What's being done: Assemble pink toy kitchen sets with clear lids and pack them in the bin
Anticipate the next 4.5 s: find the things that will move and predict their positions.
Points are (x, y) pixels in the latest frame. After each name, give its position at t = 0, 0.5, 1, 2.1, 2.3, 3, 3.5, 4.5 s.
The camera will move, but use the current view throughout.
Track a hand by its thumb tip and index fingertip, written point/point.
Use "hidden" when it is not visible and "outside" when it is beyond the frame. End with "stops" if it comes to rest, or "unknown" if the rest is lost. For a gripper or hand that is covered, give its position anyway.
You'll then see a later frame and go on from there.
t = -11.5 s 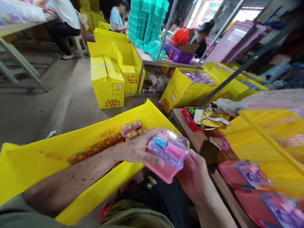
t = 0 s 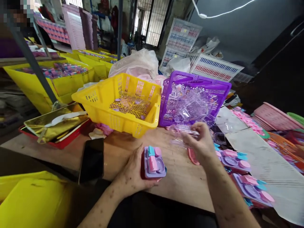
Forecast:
pink and purple toy kitchen set: (153, 164) (158, 161) (160, 161) (161, 163) (162, 162) stops
clear plastic lid: (183, 135) (162, 158) (161, 157) (158, 156) (158, 157) (159, 156) (157, 156) (165, 159)
left hand: (156, 182)/(145, 145) (167, 183)/(155, 146) (165, 184)/(154, 147) stops
right hand: (178, 132)/(187, 129) (164, 143)/(162, 143) (154, 160)/(151, 142) (153, 159)/(147, 144) (154, 159)/(148, 143) (154, 159)/(149, 144) (153, 160)/(150, 145) (149, 138)/(153, 145)

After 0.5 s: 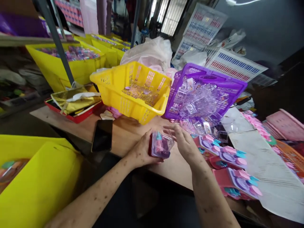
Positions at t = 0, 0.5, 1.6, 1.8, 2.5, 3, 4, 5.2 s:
pink and purple toy kitchen set: (160, 146) (161, 147) (162, 148) (163, 147) (163, 147) (163, 147) (164, 148) (136, 143)
clear plastic lid: (164, 142) (163, 142) (160, 141) (161, 142) (161, 141) (160, 140) (166, 144) (139, 135)
left hand: (165, 163)/(159, 132) (163, 164)/(157, 133) (166, 163)/(158, 137) (167, 162)/(158, 137) (166, 162)/(157, 136) (166, 162)/(157, 136) (165, 164)/(158, 135) (145, 144)/(137, 125)
right hand: (168, 128)/(166, 129) (157, 142)/(155, 128) (155, 142)/(152, 130) (156, 142)/(152, 129) (157, 143)/(153, 130) (155, 143)/(154, 130) (154, 124)/(157, 132) (230, 177)/(239, 172)

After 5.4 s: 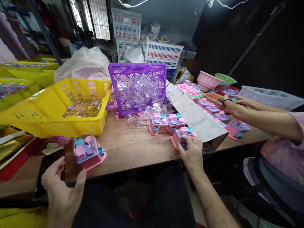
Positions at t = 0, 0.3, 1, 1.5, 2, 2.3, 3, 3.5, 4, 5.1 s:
pink and purple toy kitchen set: (184, 137) (168, 148) (137, 151) (137, 148) (136, 146) (132, 147) (133, 146) (131, 147) (133, 149) (129, 147)
clear plastic lid: hidden hidden (137, 117) (112, 137) (122, 144) (120, 144) (122, 144) (114, 148) (116, 146) (130, 143)
left hand: (87, 172)/(70, 158) (127, 177)/(120, 157) (137, 164)/(122, 135) (137, 162)/(125, 138) (141, 164)/(122, 136) (137, 160)/(123, 138) (138, 161)/(124, 139) (137, 158)/(125, 142) (138, 160)/(127, 141) (131, 160)/(119, 141)
right hand: (179, 141)/(180, 138) (169, 154)/(169, 150) (138, 113)/(141, 120) (118, 127)/(122, 124) (118, 146)/(122, 133) (121, 148)/(118, 136) (122, 145)/(122, 132) (121, 150)/(109, 144) (122, 148)/(109, 143) (132, 140)/(134, 134)

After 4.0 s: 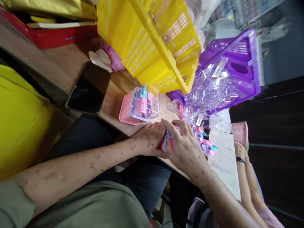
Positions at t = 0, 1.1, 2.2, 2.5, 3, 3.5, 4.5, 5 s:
pink and purple toy kitchen set: (168, 141) (171, 139) (163, 116) stops
clear plastic lid: (175, 136) (178, 139) (168, 113) stops
pink and purple toy kitchen set: (198, 132) (198, 132) (198, 132) (186, 138) (174, 139) (178, 141) (179, 145) (179, 145)
clear plastic lid: hidden hidden hidden hidden (186, 109) (214, 143) (192, 145) (188, 143)
left hand: (168, 155)/(169, 129) (165, 153)/(167, 126) (157, 155)/(167, 153) (161, 157)/(173, 153) (165, 148)/(182, 127) (166, 152)/(183, 126) (173, 160)/(182, 133) (172, 159)/(181, 132)
right hand: (169, 138)/(162, 120) (182, 138)/(178, 129) (192, 114)/(190, 108) (190, 137)/(189, 135) (186, 112)/(185, 109) (228, 133)/(211, 126) (189, 142)/(189, 131) (184, 139)/(190, 129)

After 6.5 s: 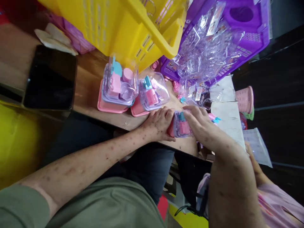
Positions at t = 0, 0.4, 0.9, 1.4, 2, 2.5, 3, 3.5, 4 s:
right hand: (182, 117)/(177, 113) (178, 117)/(176, 107) (177, 115)/(177, 104) (186, 113)/(186, 102) (176, 120)/(182, 108) (177, 123)/(180, 111) (178, 122)/(180, 109) (176, 113)/(181, 107) (176, 112)/(181, 106)

